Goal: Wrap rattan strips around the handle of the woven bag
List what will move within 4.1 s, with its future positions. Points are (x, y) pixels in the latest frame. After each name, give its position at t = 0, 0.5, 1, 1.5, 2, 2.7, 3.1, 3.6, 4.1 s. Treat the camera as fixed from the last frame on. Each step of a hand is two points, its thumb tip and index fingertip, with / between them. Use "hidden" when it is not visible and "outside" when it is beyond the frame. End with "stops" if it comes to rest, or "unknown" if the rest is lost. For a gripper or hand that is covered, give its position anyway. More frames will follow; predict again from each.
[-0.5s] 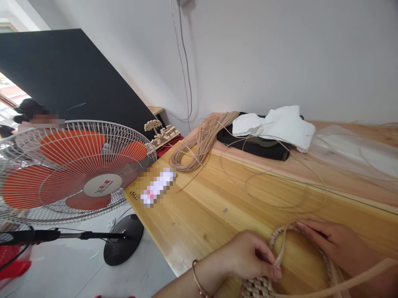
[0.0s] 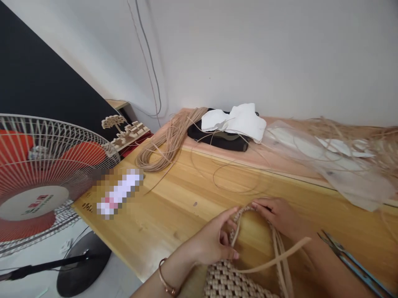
woven rattan bag: (243, 286) (243, 290) (248, 295) (249, 297) outside outside stops
left hand: (240, 265)/(237, 210) (240, 263)/(248, 218) (238, 260)/(246, 217) stops
right hand: (252, 202)/(251, 213) (253, 204)/(250, 214) (254, 206)/(247, 211) (258, 208)/(250, 207) (274, 210)/(262, 210) (292, 265)/(283, 268) (287, 273)/(277, 270) (279, 276)/(279, 277) (283, 272)/(273, 269)

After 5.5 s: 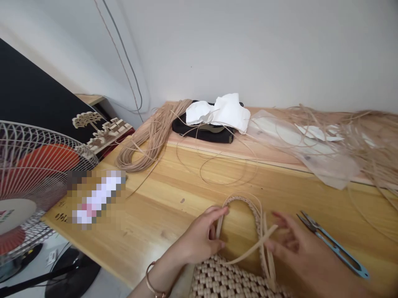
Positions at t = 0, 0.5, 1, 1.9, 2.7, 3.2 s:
right hand: (262, 235)/(268, 215) (241, 197)/(238, 202) (243, 199)/(232, 189) (239, 196)/(233, 197) (236, 194)/(230, 193) (235, 192)/(232, 195)

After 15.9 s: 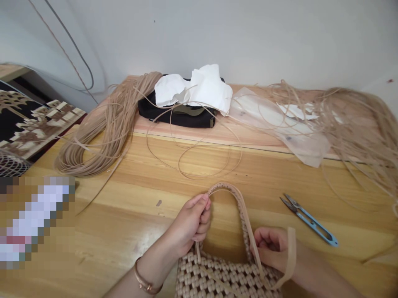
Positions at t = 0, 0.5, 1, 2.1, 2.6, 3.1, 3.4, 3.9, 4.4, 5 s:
right hand: (250, 253)/(254, 256) (242, 236)/(252, 248) (241, 211)/(247, 216) (233, 185)/(236, 194) (240, 188)/(225, 175) (219, 188)/(214, 190) (224, 186)/(220, 188) (232, 188)/(228, 190) (238, 192)/(234, 196) (236, 189)/(231, 192)

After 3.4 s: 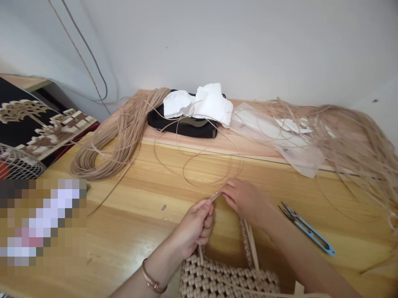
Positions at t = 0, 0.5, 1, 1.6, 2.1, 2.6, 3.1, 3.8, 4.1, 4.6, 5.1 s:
left hand: (212, 200)/(210, 212) (213, 200)/(209, 212) (213, 200)/(210, 212) (211, 201)/(209, 212) (214, 197)/(210, 209) (213, 200)/(211, 213) (219, 199)/(216, 208) stops
right hand: (225, 193)/(221, 195) (232, 195)/(229, 197) (238, 199)/(234, 203) (237, 196)/(232, 199) (236, 196)/(233, 198) (239, 196)/(236, 199) (241, 195)/(237, 197) (241, 196)/(237, 198) stops

